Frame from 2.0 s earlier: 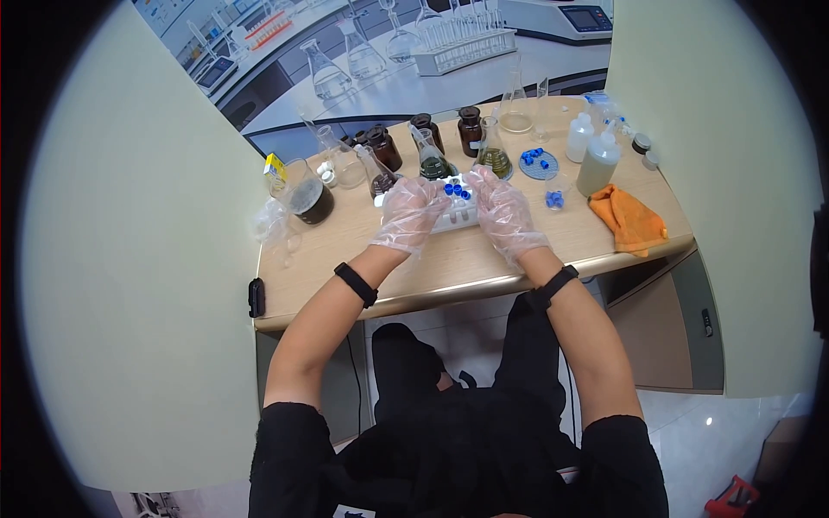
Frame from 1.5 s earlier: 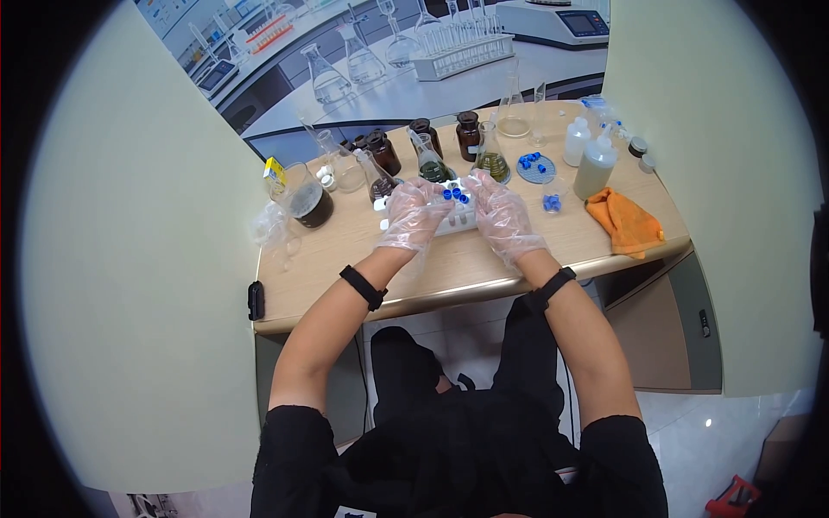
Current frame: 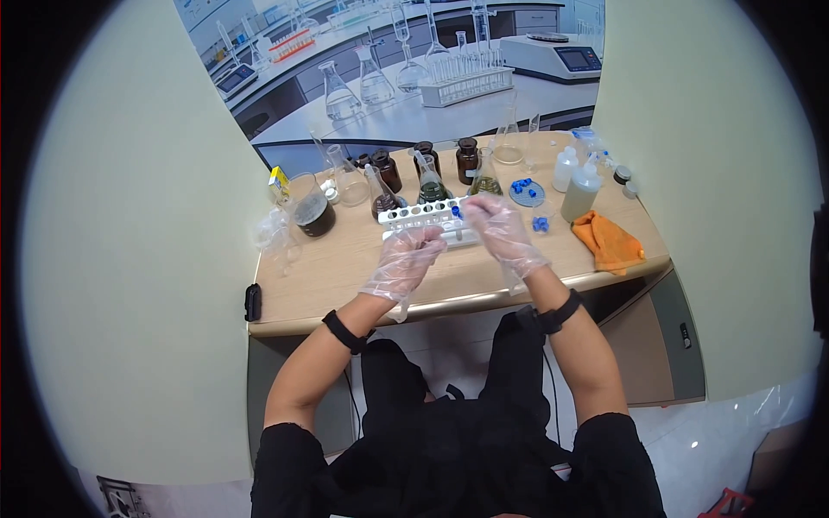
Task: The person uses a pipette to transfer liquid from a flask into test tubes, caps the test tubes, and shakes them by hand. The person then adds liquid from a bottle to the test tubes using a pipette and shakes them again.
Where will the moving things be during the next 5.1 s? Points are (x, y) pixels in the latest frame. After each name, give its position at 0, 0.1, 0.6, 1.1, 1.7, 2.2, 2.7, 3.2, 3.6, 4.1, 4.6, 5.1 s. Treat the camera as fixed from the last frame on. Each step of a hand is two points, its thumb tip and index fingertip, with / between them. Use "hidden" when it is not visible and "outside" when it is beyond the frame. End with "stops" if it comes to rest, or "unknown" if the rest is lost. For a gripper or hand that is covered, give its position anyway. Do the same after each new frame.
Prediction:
clear test tube: (438, 236) (418, 233) (386, 221) (292, 205) (284, 188) hidden hidden hidden hidden hidden hidden hidden
clear test tube: (457, 225) (457, 225) (457, 225) (457, 225) (457, 225) (457, 225) (457, 225) (457, 225) (457, 225) (457, 225) (453, 216) (433, 204)
blue test tube cap: (465, 207) (523, 194) hidden hidden hidden hidden hidden hidden hidden hidden hidden hidden
blue test tube cap: (456, 210) (456, 210) (456, 210) (456, 210) (456, 210) (456, 210) (456, 210) (456, 210) (456, 210) (456, 210) (455, 205) (435, 190)
left hand: (442, 243)/(442, 235) (426, 242)/(425, 228) (393, 234)/(390, 214) (305, 202)/(304, 199) (295, 193)/(290, 185) (293, 197)/(291, 191) (346, 171)/(343, 154) (437, 186)/(434, 170) (451, 208)/(449, 197) (458, 224)/(449, 210) (460, 218)/(449, 207) (448, 203)/(436, 196)
right hand: (470, 209)/(470, 205) (520, 197)/(521, 195) (496, 207)/(490, 196) (474, 215)/(465, 198) (476, 215)/(467, 199) (474, 214)/(466, 198) (474, 215)/(465, 198) (475, 213)/(466, 200) (476, 215)/(466, 200) (476, 214)/(465, 200) (477, 220)/(466, 200) (478, 210)/(470, 197)

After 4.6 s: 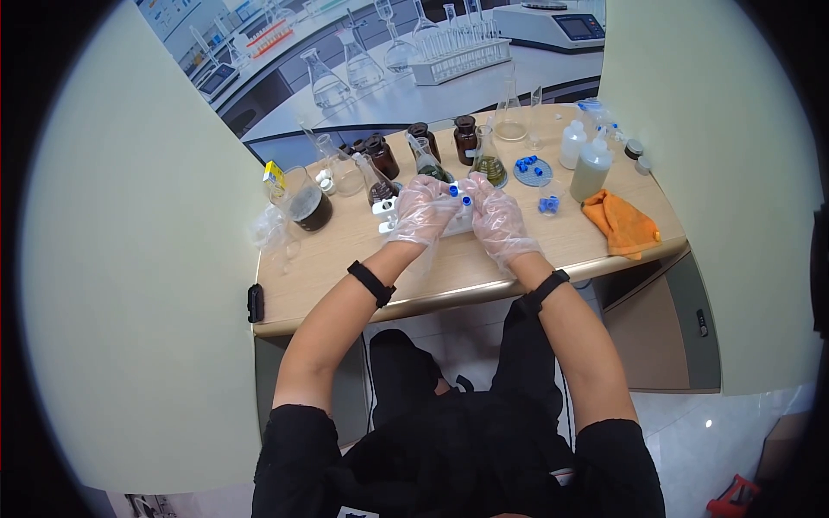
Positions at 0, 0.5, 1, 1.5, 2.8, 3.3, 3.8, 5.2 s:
clear test tube: (452, 202) (427, 192) (432, 216) (419, 230) (268, 193) (271, 187) hidden hidden
blue test tube cap: (453, 190) (427, 177) (432, 203) (524, 174) hidden hidden hidden hidden
left hand: (459, 204)/(446, 193) (442, 191)/(429, 184) (448, 227)/(446, 226) (429, 237)/(423, 234) (280, 192)/(271, 191) (280, 189)/(278, 185) (283, 190)/(279, 184) (463, 201)/(457, 186)
right hand: (478, 206)/(464, 184) (479, 194)/(470, 181) (433, 204)/(439, 207) (517, 180)/(518, 175) (487, 216)/(467, 181) stops

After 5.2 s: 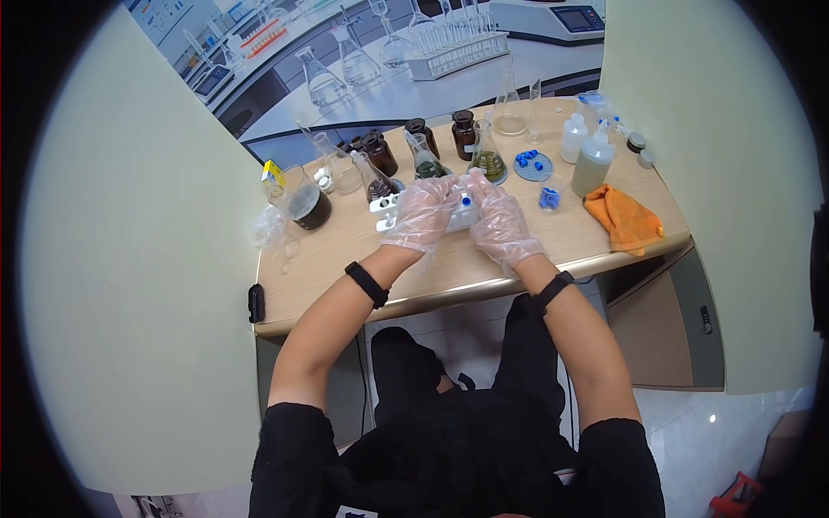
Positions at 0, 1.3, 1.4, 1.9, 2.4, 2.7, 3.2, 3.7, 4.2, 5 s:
clear test tube: (465, 215) (428, 214) (427, 214) (447, 203) (442, 221) (403, 222) (384, 225) (296, 208) (266, 194) (270, 187)
blue test tube cap: (466, 201) hidden hidden (447, 190) (459, 186) (545, 174) hidden hidden hidden hidden
left hand: (461, 198)/(455, 183) (423, 224)/(423, 216) (423, 227)/(422, 218) (449, 221)/(443, 201) (448, 229)/(449, 226) (407, 227)/(409, 221) (391, 229)/(393, 225) (296, 201)/(294, 196) (273, 198)/(271, 194) (277, 194)/(275, 187)
right hand: (482, 217)/(468, 180) (459, 204)/(464, 195) (463, 195)/(469, 191) (439, 186)/(450, 188) (451, 187)/(459, 193) (542, 174)/(545, 179) (491, 188)/(480, 173) (471, 199)/(460, 176) stops

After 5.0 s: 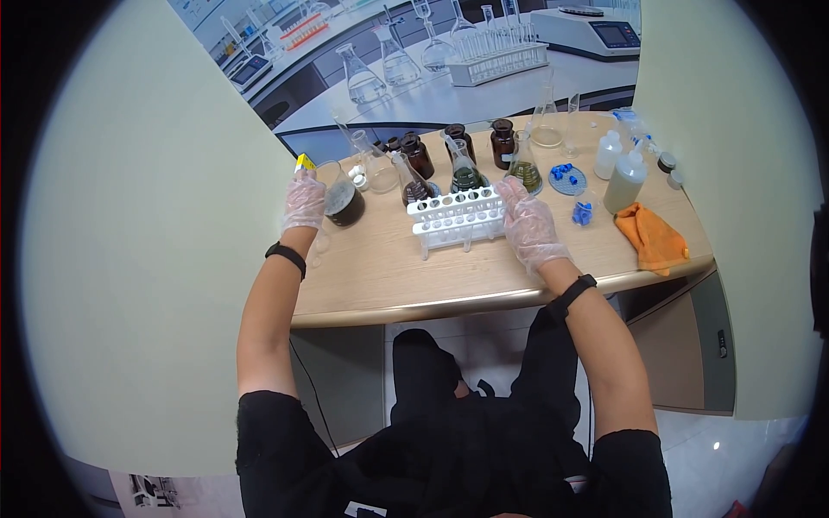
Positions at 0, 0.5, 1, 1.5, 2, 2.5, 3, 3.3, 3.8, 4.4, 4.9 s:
left hand: (313, 187)/(311, 180) (314, 183)/(308, 179) (314, 173)/(313, 167) (426, 208)/(426, 203) (476, 217)/(472, 203) (414, 230)/(413, 224) (410, 237)/(405, 227) (422, 229)/(421, 220) (425, 225)/(424, 223) (410, 222)/(412, 219) (425, 224)/(415, 209)
right hand: (511, 211)/(499, 185) (511, 211)/(499, 185) (510, 211)/(498, 186) (492, 184)/(489, 170) (492, 192)/(497, 189) (499, 206)/(505, 203) (501, 216)/(496, 182) (492, 224)/(487, 187) (493, 226)/(490, 182) (493, 225)/(488, 187) (493, 224)/(487, 188)

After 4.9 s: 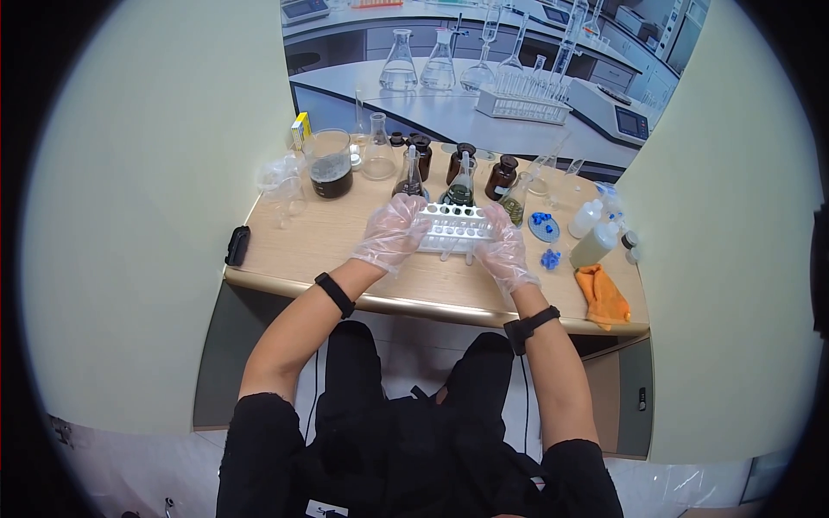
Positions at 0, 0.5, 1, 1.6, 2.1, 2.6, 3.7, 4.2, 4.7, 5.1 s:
left hand: (428, 223)/(423, 206) (426, 243)/(428, 204) stops
right hand: (479, 244)/(485, 211) (479, 248)/(485, 213) (476, 227)/(482, 206) (462, 230)/(463, 224) (466, 219)/(468, 216) (461, 225)/(461, 220) (468, 226)/(470, 222) (472, 219)/(475, 216) (474, 232)/(481, 211) (476, 246)/(487, 207)

